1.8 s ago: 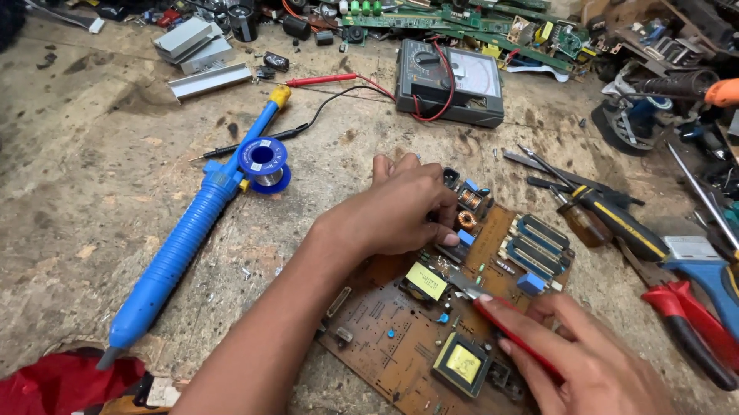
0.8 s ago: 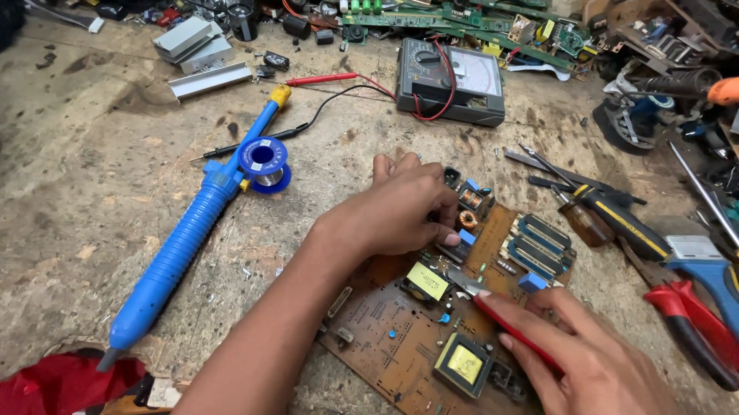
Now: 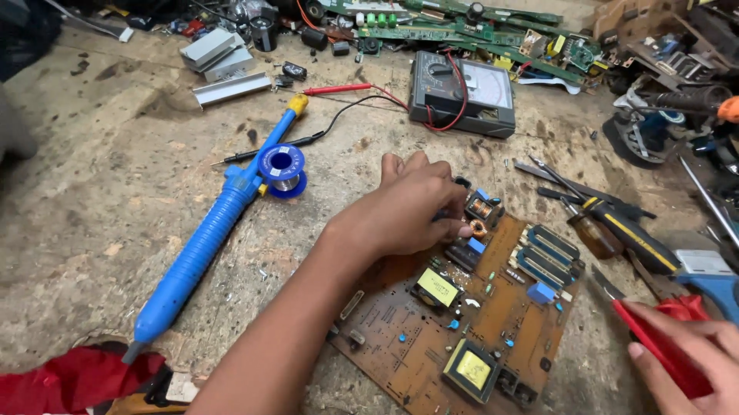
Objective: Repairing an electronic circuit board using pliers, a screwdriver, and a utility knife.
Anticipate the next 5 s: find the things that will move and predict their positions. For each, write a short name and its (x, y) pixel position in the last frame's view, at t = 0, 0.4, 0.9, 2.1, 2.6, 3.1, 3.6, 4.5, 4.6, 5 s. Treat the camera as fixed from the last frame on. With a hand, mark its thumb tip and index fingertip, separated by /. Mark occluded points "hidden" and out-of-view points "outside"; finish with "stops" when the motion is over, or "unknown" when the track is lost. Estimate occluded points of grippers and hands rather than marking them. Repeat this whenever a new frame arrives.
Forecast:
brown circuit board: (456, 317) (453, 313) (484, 291) (485, 219) (455, 283) (455, 283) (455, 283) (450, 285) stops
small black brush: (576, 201) (576, 201) (576, 201) (576, 201) (576, 201) (576, 201) (596, 199) (513, 249) (514, 261) (511, 288)
left hand: (466, 241)/(447, 232) (446, 200)/(427, 195) (417, 121)/(393, 117) (358, 53)/(373, 81) (422, 112)/(403, 123) (439, 159)/(420, 158) (440, 163)/(426, 161) (456, 202)/(438, 186) stops
right hand: (628, 347)/(638, 300) (514, 276)/(560, 236) (583, 268)/(647, 225) (563, 257)/(584, 223) (561, 262)/(577, 235) (614, 213)/(606, 197) (594, 217)/(588, 201) (511, 275)/(498, 261) (511, 272)/(501, 258) (511, 302)/(508, 298)

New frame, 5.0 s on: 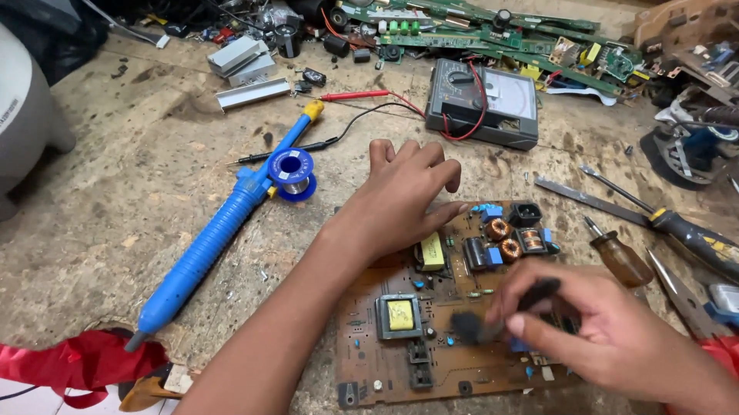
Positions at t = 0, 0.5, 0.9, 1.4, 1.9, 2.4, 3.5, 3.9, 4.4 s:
red utility knife: (671, 381) (671, 381) (671, 381) (671, 381) (671, 381) (671, 381) (487, 348) (484, 340) (492, 329)
small black brush: (514, 308) (525, 336) (506, 291) (522, 270) (636, 242) (571, 246) stops
right hand: (509, 323)/(506, 319) (525, 353)/(524, 350) (504, 316)/(497, 310) (517, 298)/(508, 284) (621, 255)/(604, 253) (674, 291)/(696, 307) (484, 373)/(485, 323) (481, 363)/(481, 314) (484, 358)/(483, 311)

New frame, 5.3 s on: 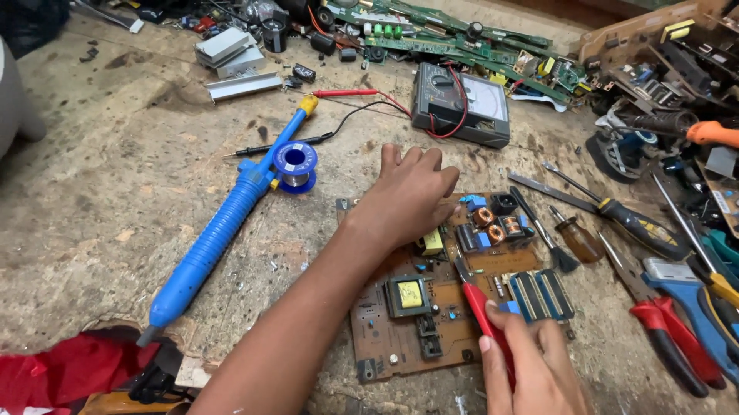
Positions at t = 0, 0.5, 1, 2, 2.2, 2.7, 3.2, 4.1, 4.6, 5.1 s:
right hand: (464, 346)/(461, 302) (479, 341)/(475, 295) (480, 324)/(477, 273) (488, 325)/(486, 272) (490, 325)/(488, 270) (483, 318)/(482, 262) (485, 320)/(484, 261) (487, 341)/(487, 279) (498, 368)/(499, 309) (479, 365)/(483, 303)

